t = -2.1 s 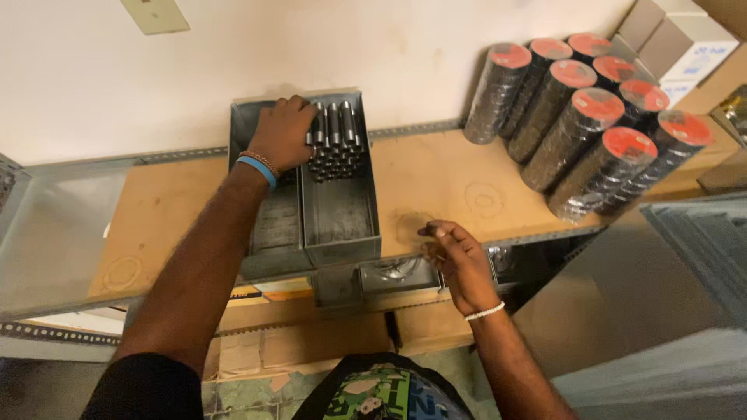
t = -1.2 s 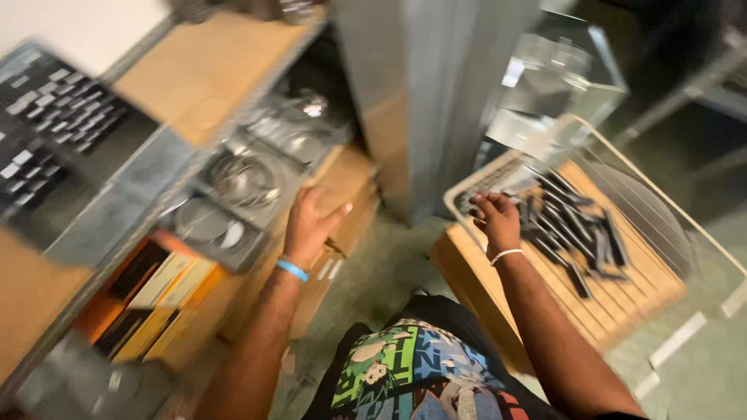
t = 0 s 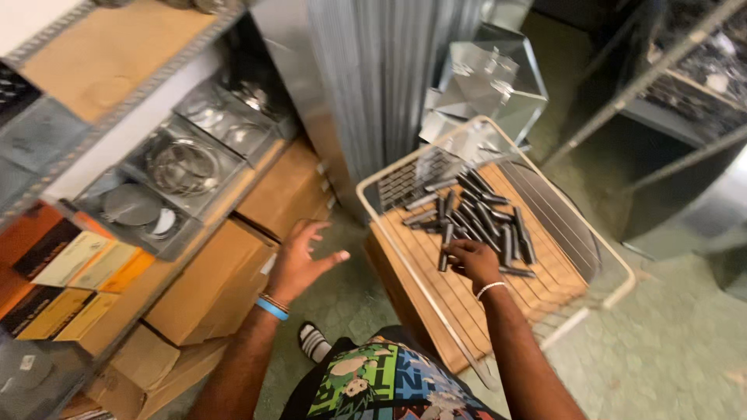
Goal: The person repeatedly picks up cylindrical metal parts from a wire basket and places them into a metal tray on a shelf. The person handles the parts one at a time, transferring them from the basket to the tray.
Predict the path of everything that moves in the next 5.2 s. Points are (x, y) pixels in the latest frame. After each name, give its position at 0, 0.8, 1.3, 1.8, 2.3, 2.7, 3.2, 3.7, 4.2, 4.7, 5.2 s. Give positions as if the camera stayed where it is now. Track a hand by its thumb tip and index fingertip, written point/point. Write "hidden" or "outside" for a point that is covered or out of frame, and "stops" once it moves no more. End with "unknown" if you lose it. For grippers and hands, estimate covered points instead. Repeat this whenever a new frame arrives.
dark threaded metal pipe: (445, 247) (158, 210) outside outside outside outside stops
dark threaded metal pipe: hidden hidden hidden hidden hidden hidden hidden hidden (450, 242) (450, 255) (245, 212)
left hand: (347, 256)/(329, 227) (210, 240)/(178, 192) outside outside outside (6, 55)/outside (223, 175)/(210, 147) (310, 225)/(304, 202) (344, 247)/(338, 225) (334, 253)/(323, 229) (251, 246)/(231, 192)
right hand: (445, 249)/(448, 246) (206, 213)/(207, 212) (158, 110)/(156, 111) (152, 93)/(148, 98) (131, 75)/(126, 82) (161, 71)/(153, 84) (298, 153)/(295, 158) (429, 237)/(444, 233) (450, 253)/(461, 245) (448, 256)/(454, 255) (258, 221)/(259, 214)

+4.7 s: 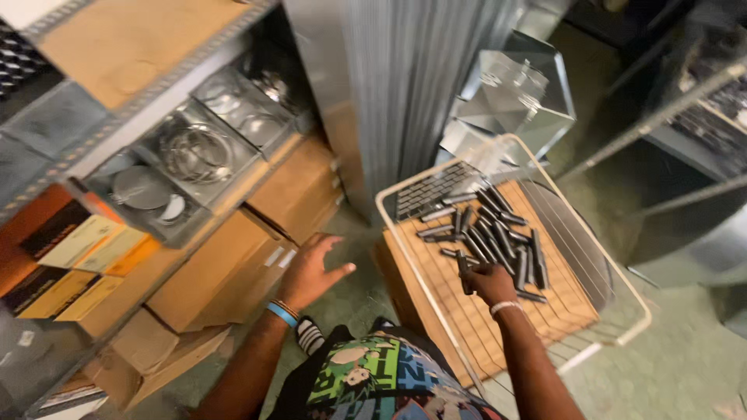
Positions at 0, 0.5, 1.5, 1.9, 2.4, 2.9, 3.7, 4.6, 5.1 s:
dark threaded metal pipe: (465, 273) (263, 220) (49, 101) (68, 110) hidden hidden hidden hidden outside
dark threaded metal pipe: hidden (394, 253) hidden hidden hidden hidden (426, 280) (226, 241) outside
left hand: (352, 266)/(342, 239) (273, 259)/(257, 200) (57, 116)/(41, 91) (73, 117)/(50, 99) (55, 93)/(67, 75) (298, 213)/(308, 201) (353, 258)/(353, 245) (269, 286)/(252, 208) (117, 180)/(64, 121)
right hand: (462, 275)/(468, 273) (279, 228)/(279, 221) (149, 75)/(146, 81) (148, 73)/(143, 79) (246, 109)/(247, 107) (423, 221)/(435, 218) (426, 287)/(426, 275) (279, 235)/(277, 228) (174, 161)/(179, 155)

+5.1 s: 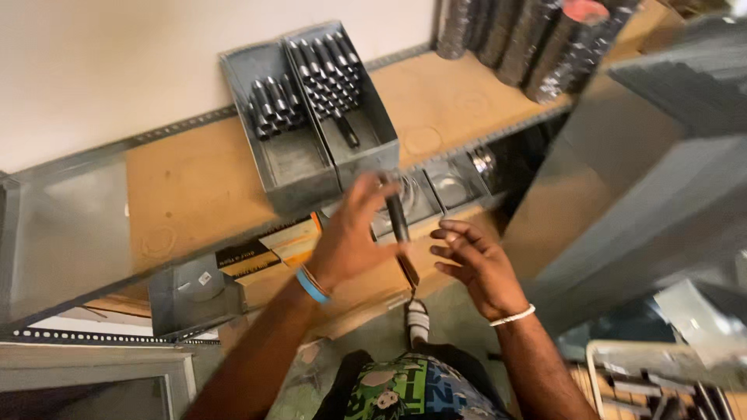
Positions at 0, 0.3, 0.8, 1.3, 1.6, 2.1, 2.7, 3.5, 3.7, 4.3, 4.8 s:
dark threaded metal pipe: (396, 213) (353, 115) hidden hidden hidden hidden hidden hidden hidden hidden hidden
dark threaded metal pipe: hidden hidden hidden hidden hidden outside outside (494, 340) (450, 323) (357, 102) (356, 131)
left hand: (417, 249)/(400, 181) (372, 143)/(359, 96) (356, 146)/(355, 126) (381, 116)/(377, 98) (439, 216)/(440, 192) (517, 329)/(519, 307) (562, 393)/(562, 370) (496, 380)/(496, 309) (458, 362)/(455, 291) (366, 129)/(352, 93) (355, 151)/(353, 122)
right hand: (449, 238)/(442, 225) (456, 172)/(450, 166) (468, 125)/(462, 123) (496, 153)/(494, 149) (566, 247)/(569, 242) outside outside (479, 327)/(474, 323) (439, 313)/(434, 309) (443, 190)/(435, 188) (450, 153)/(442, 151)

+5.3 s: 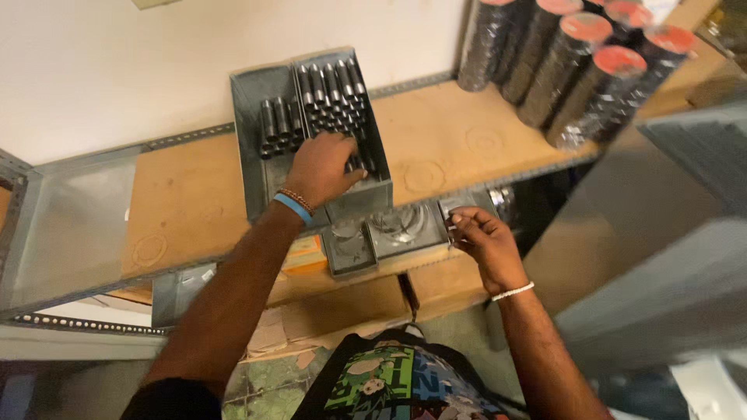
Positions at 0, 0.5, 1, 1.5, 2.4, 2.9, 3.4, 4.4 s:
dark threaded metal pipe: outside outside outside outside outside (384, 408) (329, 151) hidden
left hand: (364, 173)/(350, 159) (435, 279)/(430, 262) (488, 408)/(487, 384) outside outside/(496, 415) outside/(396, 332) (345, 182)/(333, 127) (361, 164)/(359, 144)
right hand: (454, 218)/(451, 215) (548, 392)/(562, 383) outside outside outside (401, 351)/(397, 350) (434, 234)/(427, 228) (491, 226)/(486, 222)

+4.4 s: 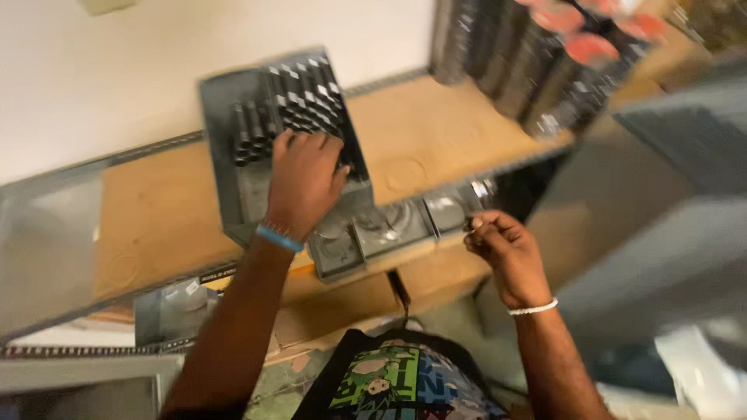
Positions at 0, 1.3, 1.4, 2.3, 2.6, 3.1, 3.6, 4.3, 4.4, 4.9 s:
dark threaded metal pipe: hidden outside outside outside (380, 374) (318, 156) (332, 165) hidden hidden hidden
left hand: (341, 168)/(337, 148) outside outside outside/(419, 384) (389, 405)/(395, 332) (335, 183)/(326, 130) (327, 175)/(325, 158) (405, 276)/(409, 253) (423, 309)/(425, 285) (490, 412)/(495, 386)
right hand: (476, 224)/(471, 220) outside outside (422, 374)/(416, 359) (394, 332)/(387, 324) (427, 207)/(421, 197) (432, 176)/(426, 170) (511, 306)/(511, 298) (530, 346)/(530, 337) outside

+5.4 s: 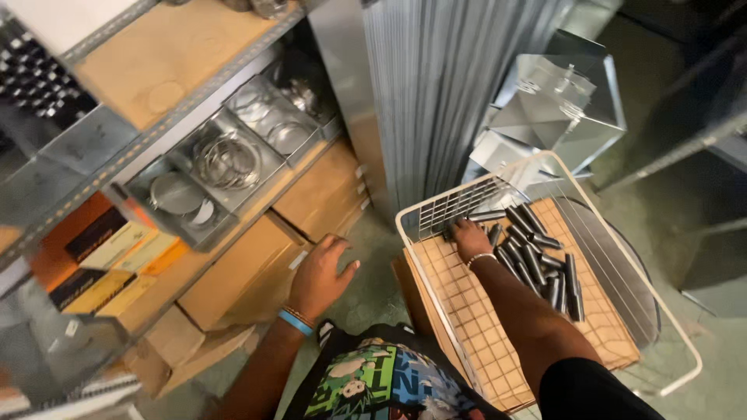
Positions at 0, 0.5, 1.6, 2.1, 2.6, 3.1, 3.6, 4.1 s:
dark threaded metal pipe: (451, 230) (445, 200) outside outside hidden hidden hidden hidden
dark threaded metal pipe: (494, 234) (494, 234) (494, 234) (494, 234) (494, 234) (494, 234) (483, 235) (473, 235)
left hand: (355, 264)/(350, 251) (331, 271)/(321, 240) outside (8, 125)/outside outside (178, 185)/(161, 169) (286, 222)/(275, 203) (331, 227)/(318, 207)
right hand: (459, 237)/(453, 228) (431, 204)/(444, 191) (135, 155)/(140, 151) (148, 103)/(149, 106) (173, 113)/(175, 117) (301, 191)/(305, 188) (453, 227)/(467, 227) (464, 246)/(477, 249)

